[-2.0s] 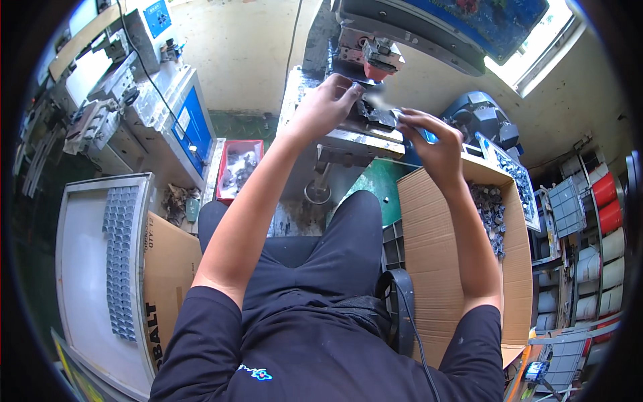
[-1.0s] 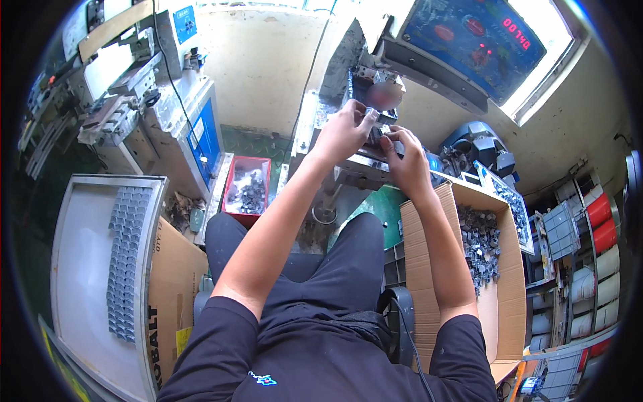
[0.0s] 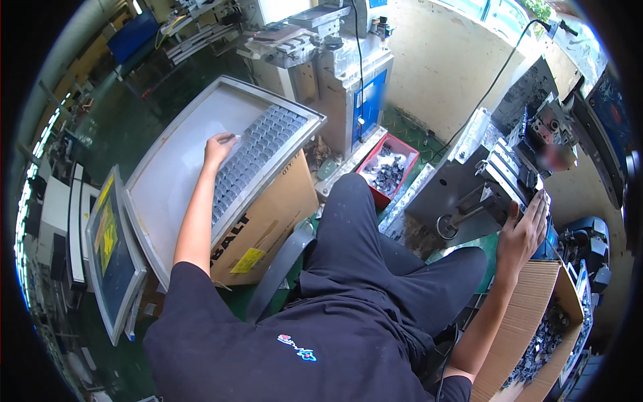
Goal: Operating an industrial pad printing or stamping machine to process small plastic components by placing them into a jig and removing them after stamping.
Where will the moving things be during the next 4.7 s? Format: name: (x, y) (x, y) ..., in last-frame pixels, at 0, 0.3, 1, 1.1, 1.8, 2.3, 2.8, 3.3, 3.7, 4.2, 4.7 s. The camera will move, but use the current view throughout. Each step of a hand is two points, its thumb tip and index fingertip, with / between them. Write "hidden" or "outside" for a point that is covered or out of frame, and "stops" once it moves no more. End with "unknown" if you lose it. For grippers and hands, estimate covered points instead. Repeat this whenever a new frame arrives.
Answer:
small gray plastic component: (537, 183) (537, 183) (537, 183) (537, 183) (537, 183) (537, 183) (537, 183) (537, 183) (536, 160) (533, 158) (525, 136)
small gray plastic component: hidden hidden hidden hidden hidden hidden (569, 304) (589, 237) (549, 188) (543, 185) (540, 187)
left hand: (235, 138)/(229, 135) (239, 139)/(233, 136) (241, 134)/(241, 136) (243, 132)/(242, 135) (253, 105)/(249, 107) (493, 142)/(493, 137) (532, 171)/(532, 164) (529, 192)/(529, 171) (536, 162)/(525, 150) (536, 159)/(524, 149) (534, 140)/(524, 134)
right hand: (516, 202)/(543, 191) (513, 205)/(541, 193) (558, 217)/(568, 205) (589, 232)/(594, 223) (566, 301)/(579, 301) (546, 302)/(552, 302) (564, 300)/(571, 299) (590, 237)/(590, 232) (538, 195)/(540, 189) (535, 188)/(537, 184) (580, 270)/(585, 267)

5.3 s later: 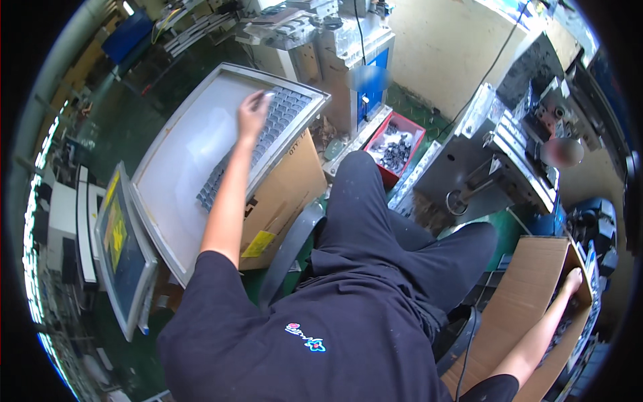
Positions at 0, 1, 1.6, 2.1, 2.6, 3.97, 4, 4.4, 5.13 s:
small gray plastic component: (268, 96) (237, 125) hidden hidden hidden hidden hidden hidden hidden
small gray plastic component: (550, 173) (550, 173) (550, 173) (550, 173) (550, 173) (550, 173) (550, 173) (550, 173) (540, 134)
small gray plastic component: hidden hidden hidden (593, 279) (584, 194) (555, 177) (555, 177) (557, 176) (546, 159)
left hand: (262, 98)/(257, 94) (239, 123)/(237, 123) (271, 77)/(268, 74) (536, 142)/(536, 131) (536, 166)/(535, 142) (534, 164)/(531, 139) (535, 163)/(532, 139) (535, 164)/(536, 146) (535, 139)/(524, 127)
right hand: (580, 261)/(579, 266) (560, 253)/(565, 257) (550, 261)/(557, 266) (593, 280)/(594, 274) (591, 192)/(584, 186) (552, 187)/(556, 178) (552, 187)/(557, 177) (554, 183)/(557, 174) (546, 168)/(547, 162)

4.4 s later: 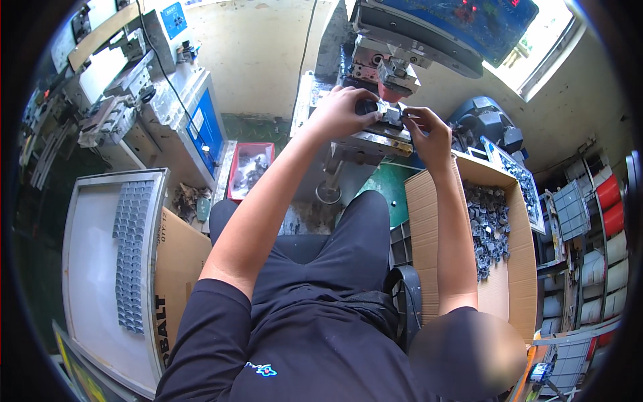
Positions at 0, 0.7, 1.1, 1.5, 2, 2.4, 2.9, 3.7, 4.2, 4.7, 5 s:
small gray plastic component: (383, 107) (361, 91) (357, 80) (199, 141) (110, 238) (116, 239) (114, 241) hidden hidden hidden hidden
small gray plastic component: (405, 115) (385, 107) (377, 101) (396, 114) (381, 108) (381, 108) (381, 108) (381, 108) (381, 108) (381, 108) (377, 104)
small gray plastic component: hidden hidden hidden hidden hidden hidden hidden (496, 195) (467, 163) (428, 127) (403, 107)
left hand: (378, 118)/(372, 100) (366, 95)/(352, 91) (362, 87)/(350, 82) (203, 145)/(196, 139) (110, 236)/(107, 237) (118, 239)/(113, 240) (112, 238)/(114, 239) (121, 183)/(121, 181) (356, 124)/(349, 104) (382, 121)/(369, 100) (378, 115)/(365, 97)
right hand: (407, 121)/(407, 111) (391, 114)/(390, 107) (382, 110)/(387, 108) (381, 108)/(393, 108) (405, 105)/(400, 101) (498, 127)/(485, 121) (507, 181)/(505, 184) (493, 195)/(499, 191) (472, 170)/(470, 152) (434, 129)/(432, 117) (404, 115)/(409, 109)

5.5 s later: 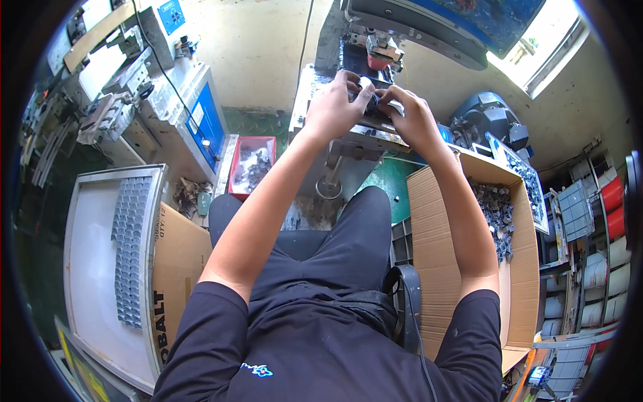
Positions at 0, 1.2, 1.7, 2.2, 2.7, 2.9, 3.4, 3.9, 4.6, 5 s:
small gray plastic component: (366, 83) (105, 239) (114, 242) (115, 248) hidden hidden hidden hidden hidden hidden
small gray plastic component: (382, 99) (382, 100) (382, 100) (382, 100) (382, 100) (382, 100) (382, 100) (366, 83) (329, 138) (112, 215)
small gray plastic component: hidden hidden hidden (501, 196) (493, 158) (451, 166) (432, 173) (393, 103) (380, 99) (380, 99)
left hand: (372, 89)/(351, 82) (107, 238)/(101, 237) (118, 242)/(114, 241) (113, 241)/(114, 240) (112, 189)/(114, 186) (232, 134)/(236, 126) (383, 116)/(369, 92) (370, 85)/(355, 82) (328, 144)/(324, 122) (117, 214)/(109, 209)
right hand: (384, 108)/(385, 100) (485, 205)/(486, 200) (488, 207)/(491, 202) (498, 196)/(499, 192) (497, 158)/(492, 149) (449, 169)/(450, 158) (433, 181)/(435, 173) (400, 119)/(402, 111) (421, 114)/(411, 102) (510, 181)/(511, 180)

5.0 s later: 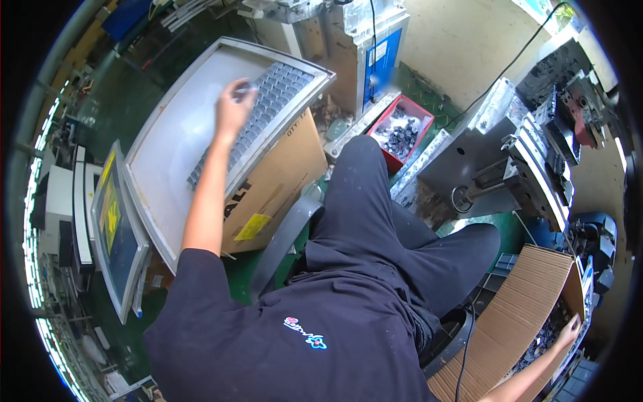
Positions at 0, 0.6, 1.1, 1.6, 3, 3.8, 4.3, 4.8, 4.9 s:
small gray plastic component: (247, 89) (223, 120) (222, 121) hidden hidden hidden hidden hidden hidden
small gray plastic component: (566, 172) (566, 172) (566, 172) (566, 172) (562, 148) (388, 87) (215, 117) (222, 124) (219, 125)
small gray plastic component: hidden hidden hidden (575, 323) (567, 170) stops
left hand: (254, 91)/(247, 83) (228, 121)/(223, 117) (222, 119)/(222, 117) (229, 84)/(226, 80) (564, 156)/(552, 137) (382, 86)/(378, 84) (216, 117)/(210, 114) (224, 128)/(219, 124) (224, 128)/(219, 124)
right hand: (576, 314)/(576, 314) (552, 331)/(553, 334) (551, 332)/(552, 333) (578, 327)/(579, 324) (565, 186)/(567, 171) (553, 200)/(570, 176) (591, 256)/(600, 237) (569, 333)/(569, 330) (565, 333)/(565, 330)

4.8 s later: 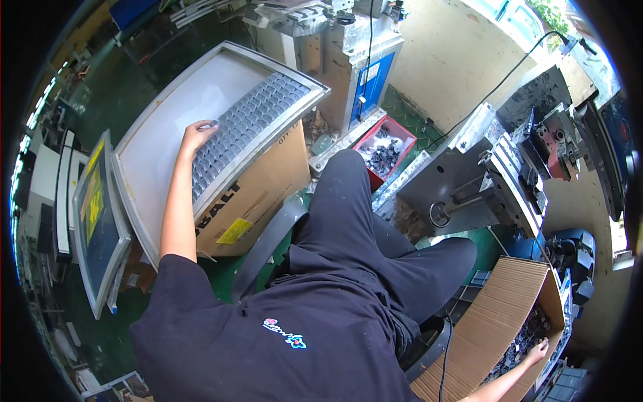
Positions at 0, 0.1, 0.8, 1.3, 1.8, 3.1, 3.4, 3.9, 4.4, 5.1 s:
small gray plastic component: (539, 183) (539, 183) (539, 183) (539, 183) (539, 183) (539, 183) (538, 164) (537, 160) (532, 151) (304, 87)
small gray plastic component: hidden hidden hidden hidden (526, 336) (549, 220) (543, 187) (538, 180) (533, 180) hidden
left hand: (215, 127)/(210, 123) (215, 127)/(210, 123) (208, 122)/(208, 123) (208, 101)/(206, 100) (447, 105)/(449, 97) (529, 189)/(530, 169) (536, 171)/(529, 154) (538, 166)/(526, 149) (536, 158)/(521, 143) (321, 93)/(319, 86)
right hand: (547, 338)/(547, 336) (543, 338)/(542, 337) (527, 333)/(531, 334) (524, 337)/(527, 340) (523, 335)/(526, 337) (548, 230)/(553, 217) (543, 200)/(549, 185) (538, 189)/(537, 181) (575, 228)/(563, 222) (531, 301)/(539, 301)

